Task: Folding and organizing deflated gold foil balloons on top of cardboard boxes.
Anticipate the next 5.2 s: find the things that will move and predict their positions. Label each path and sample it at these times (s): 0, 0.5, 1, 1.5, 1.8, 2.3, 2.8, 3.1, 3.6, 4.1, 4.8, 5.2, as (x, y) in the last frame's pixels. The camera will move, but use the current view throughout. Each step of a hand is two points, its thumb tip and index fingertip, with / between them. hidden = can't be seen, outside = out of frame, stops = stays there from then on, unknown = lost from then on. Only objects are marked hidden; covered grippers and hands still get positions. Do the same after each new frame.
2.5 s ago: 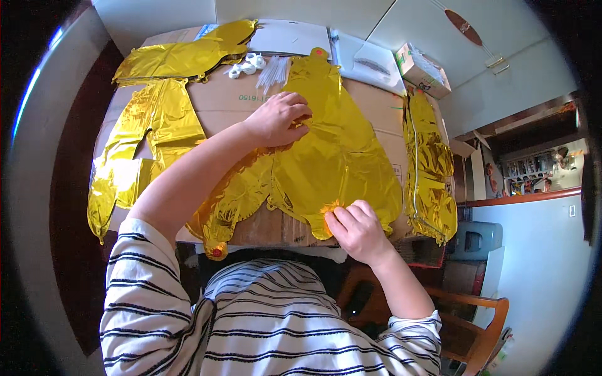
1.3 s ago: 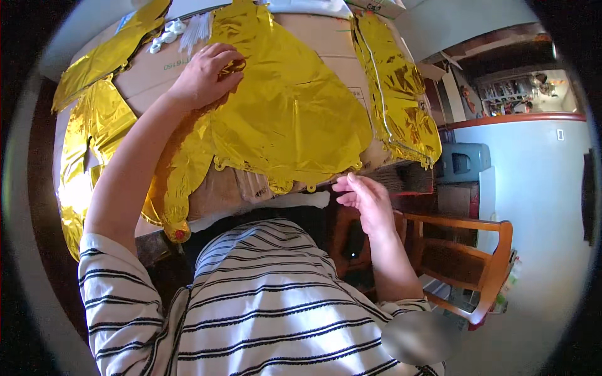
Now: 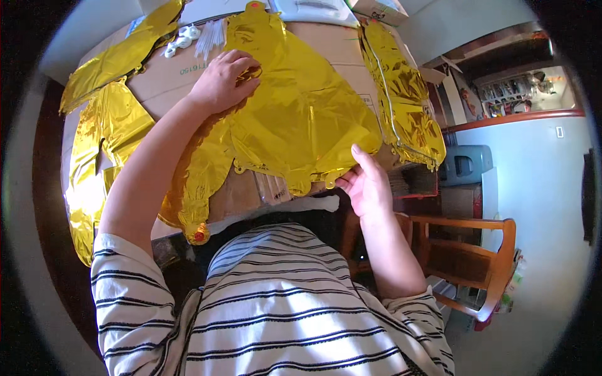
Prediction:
gold foil letter balloon: (284, 109) (282, 108) (282, 112) (274, 111) (270, 109) stops
left hand: (255, 79)/(253, 63) (255, 73)/(257, 58) (269, 112)/(274, 91) (269, 128)/(279, 104) (261, 131)/(277, 105) (267, 128)/(278, 108) (269, 127)/(278, 108) (271, 125)/(279, 108) (272, 124)/(278, 108) (278, 122)/(289, 101) (294, 138)/(304, 124) (295, 137)/(304, 124)
right hand: (356, 146)/(349, 144) (358, 146)/(359, 140) (358, 152)/(360, 150) (327, 165)/(336, 153) (292, 172)/(297, 157) (294, 175)/(297, 159) (295, 183)/(294, 158) (316, 152)/(312, 138) (308, 158)/(306, 141) (307, 160)/(305, 142) (317, 167)/(312, 150) (330, 198)/(318, 185)

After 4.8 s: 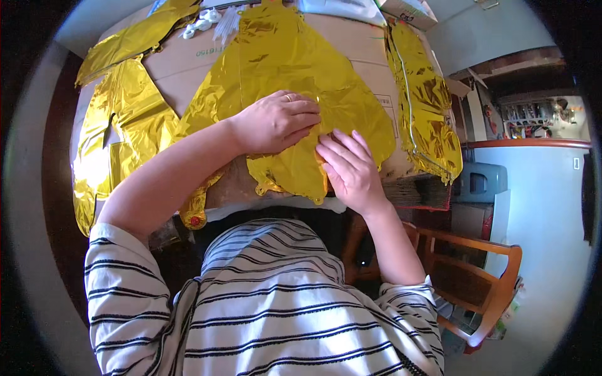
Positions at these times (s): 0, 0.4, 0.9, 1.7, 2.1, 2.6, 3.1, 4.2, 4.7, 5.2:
gold foil letter balloon: (280, 103) (281, 102) (282, 102) (282, 100) (286, 95) (284, 94) (282, 93) (284, 96) (286, 94) (288, 93)
left hand: (305, 132)/(316, 119) (306, 131)/(317, 119) (305, 132)/(316, 119) (305, 132)/(318, 119) (305, 132)/(319, 118) (307, 133)/(317, 120) (310, 135)/(318, 120) (283, 79)/(286, 70) (267, 92)/(275, 60) (269, 93)/(274, 62)
right hand: (325, 165)/(322, 147) (335, 198)/(324, 183) (336, 186)/(331, 165) (325, 203)/(320, 181) (357, 75)/(370, 74) (343, 59)/(350, 60) (322, 56)/(315, 53) (311, 84)/(303, 70) (314, 83)/(306, 69) (320, 76)/(313, 63)

